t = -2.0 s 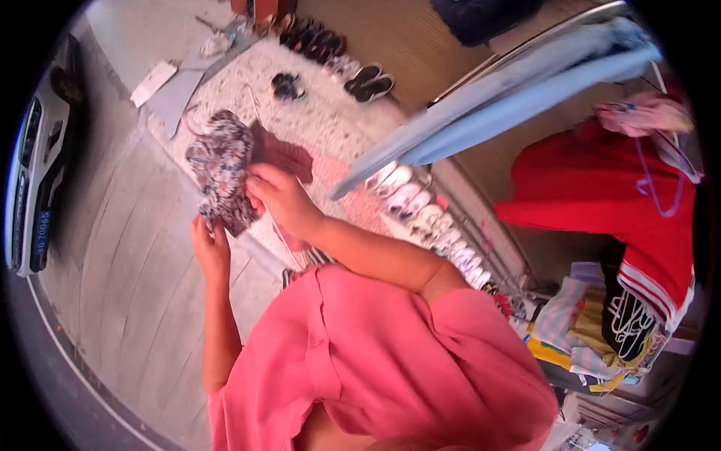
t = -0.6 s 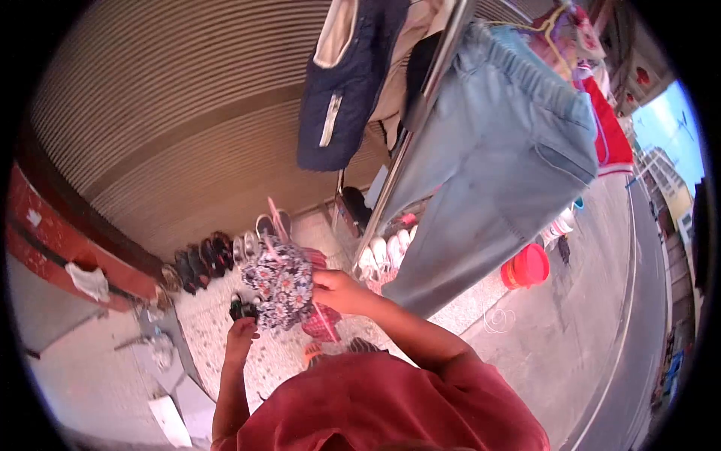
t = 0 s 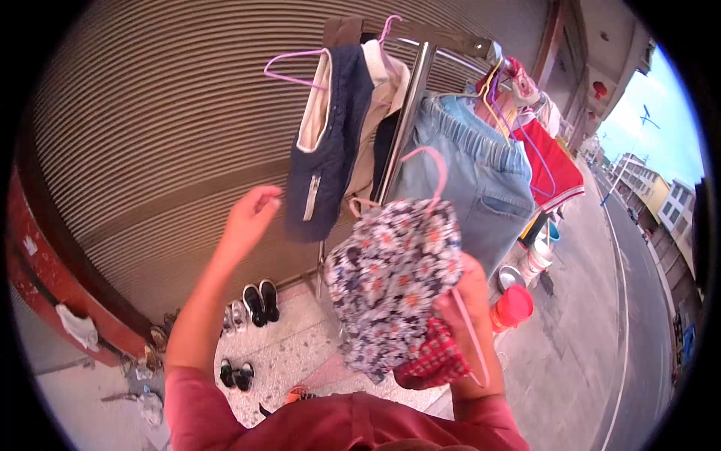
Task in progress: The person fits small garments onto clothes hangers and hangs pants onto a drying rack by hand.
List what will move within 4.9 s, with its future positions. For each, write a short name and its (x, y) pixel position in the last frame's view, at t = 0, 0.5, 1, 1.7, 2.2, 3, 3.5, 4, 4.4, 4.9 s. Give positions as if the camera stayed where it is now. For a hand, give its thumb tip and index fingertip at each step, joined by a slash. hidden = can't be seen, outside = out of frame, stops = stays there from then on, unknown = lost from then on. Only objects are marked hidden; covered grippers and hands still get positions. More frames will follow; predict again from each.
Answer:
pink hanger with floral and red checked garments: (400, 288) (396, 203) (359, 171) (301, 111) (337, 102) hidden hidden (388, 120) stops
light blue jeans on a yellow hanger: (473, 186) (473, 186) (473, 186) (473, 186) (473, 186) (473, 186) (473, 186) (473, 186) (455, 242) (466, 228)
navy vest on a pink hanger: (329, 141) (329, 141) (313, 129) (320, 61) (292, 131) (312, 135) (329, 139) stops
left hand: (276, 201)/(273, 188) (302, 46)/(294, 35) (295, 48)/(291, 50) stops
right hand: (438, 276)/(429, 258) (436, 182)/(435, 176) (370, 131)/(369, 128) (285, 70)/(286, 78) (346, 52)/(344, 54) unknown

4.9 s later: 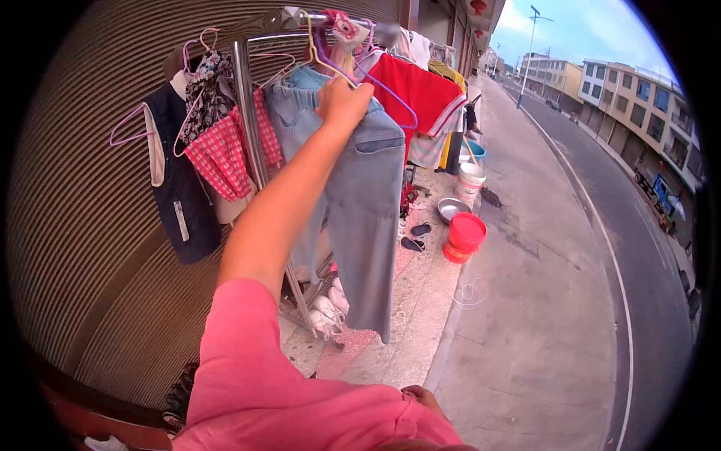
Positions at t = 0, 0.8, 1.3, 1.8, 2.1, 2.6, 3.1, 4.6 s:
light blue jeans on a yellow hanger: (355, 186) (351, 173) (328, 169) (354, 219) (412, 286) (489, 372) (467, 343) (441, 360)
left hand: (364, 84)/(351, 82) (364, 73)/(372, 80) (364, 69)/(361, 79) (395, 125)/(396, 135) (437, 134)/(438, 148) (564, 200)/(551, 209) (592, 148)/(584, 166) (496, 277)/(498, 260)
right hand: (404, 393)/(402, 392) (389, 376)/(389, 377) (381, 375)/(381, 375) (389, 375)/(410, 359) (398, 360)/(408, 348) (403, 427)/(405, 412) (409, 434)/(411, 421) (497, 377)/(502, 363)

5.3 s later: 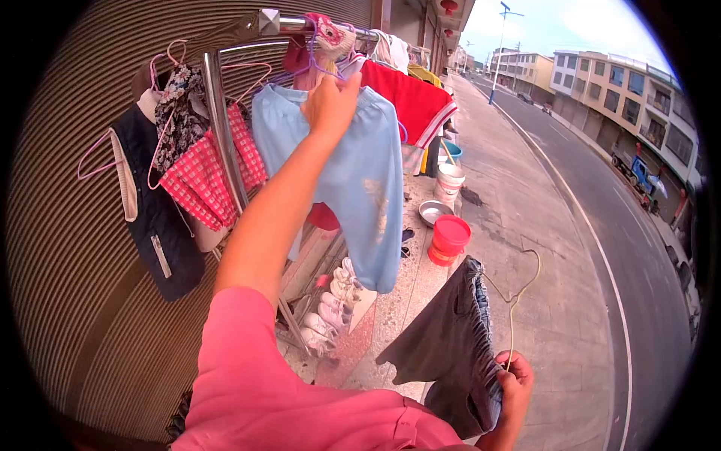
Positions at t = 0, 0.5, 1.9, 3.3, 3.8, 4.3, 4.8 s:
light blue jeans on a yellow hanger: (456, 344) (446, 324) (517, 279) (570, 236) (558, 207) (536, 168) (514, 145)
left hand: (359, 80)/(340, 86) (346, 70)/(342, 83) (457, 291)/(456, 285) (540, 274)/(538, 274) (539, 243)/(536, 244) (524, 205)/(522, 208) (513, 177)/(511, 179)
right hand: (502, 376)/(501, 363) (501, 353)/(498, 339) (551, 296)/(546, 289) (591, 241)/(588, 241) (576, 208)/(573, 207) (553, 167)/(551, 168) (527, 142)/(524, 142)

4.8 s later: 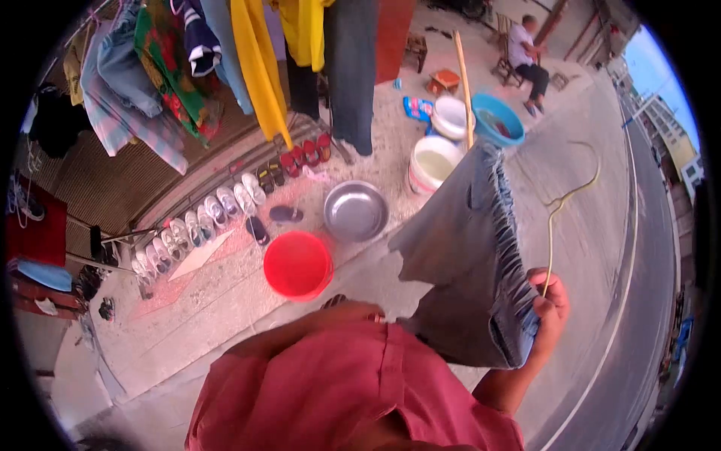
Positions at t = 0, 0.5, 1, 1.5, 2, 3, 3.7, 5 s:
light blue jeans on a yellow hanger: (467, 259) (465, 83) (407, 10) outside outside outside outside outside
dark jeans on a purple hanger: (349, 73) (349, 73) (349, 73) (338, 6) (319, 4) outside outside outside
left hand: (375, 327)/(382, 321) (377, 235)/(380, 233) (367, 83)/(359, 73) (362, 18)/(352, 15) (335, 27)/(331, 31) (345, 29)/(340, 30) (337, 30)/(332, 32) (336, 183)/(336, 177)
right hand: (540, 304)/(533, 287) (536, 125)/(524, 113) (470, 28)/(460, 26) outside outside outside outside outside

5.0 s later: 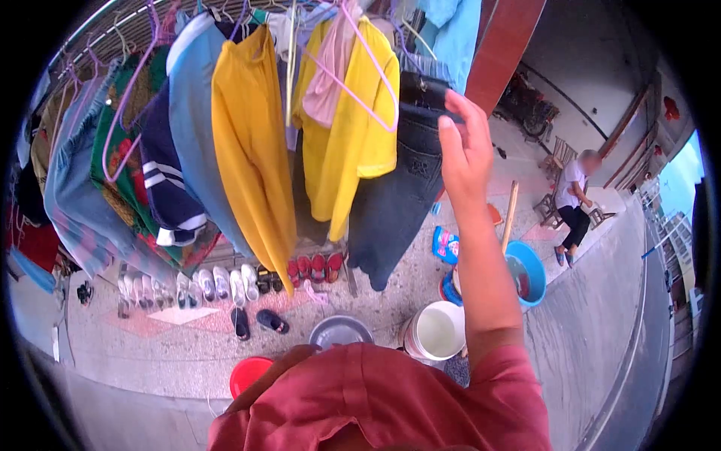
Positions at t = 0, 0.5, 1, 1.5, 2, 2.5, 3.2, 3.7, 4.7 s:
dark jeans on a purple hanger: (400, 192) (414, 196) (398, 182) (378, 166) (374, 169) (381, 174) (392, 170) (385, 142) (382, 181)
left hand: (317, 357)/(320, 349) (312, 353)/(313, 346) (313, 354)/(314, 348) (318, 353)/(319, 347) (319, 352)/(319, 347) (318, 351)/(319, 345) (318, 353)/(318, 348) (319, 350)/(319, 345) (322, 378)/(323, 373)
right hand: (443, 120)/(450, 96) (430, 52)/(431, 44) (409, 64)/(413, 63) (386, 47)/(393, 56) (393, 45)/(400, 53) (400, 43)/(408, 46) (414, 39)/(421, 42) (389, 2)/(397, 4) (393, 341)/(389, 337)

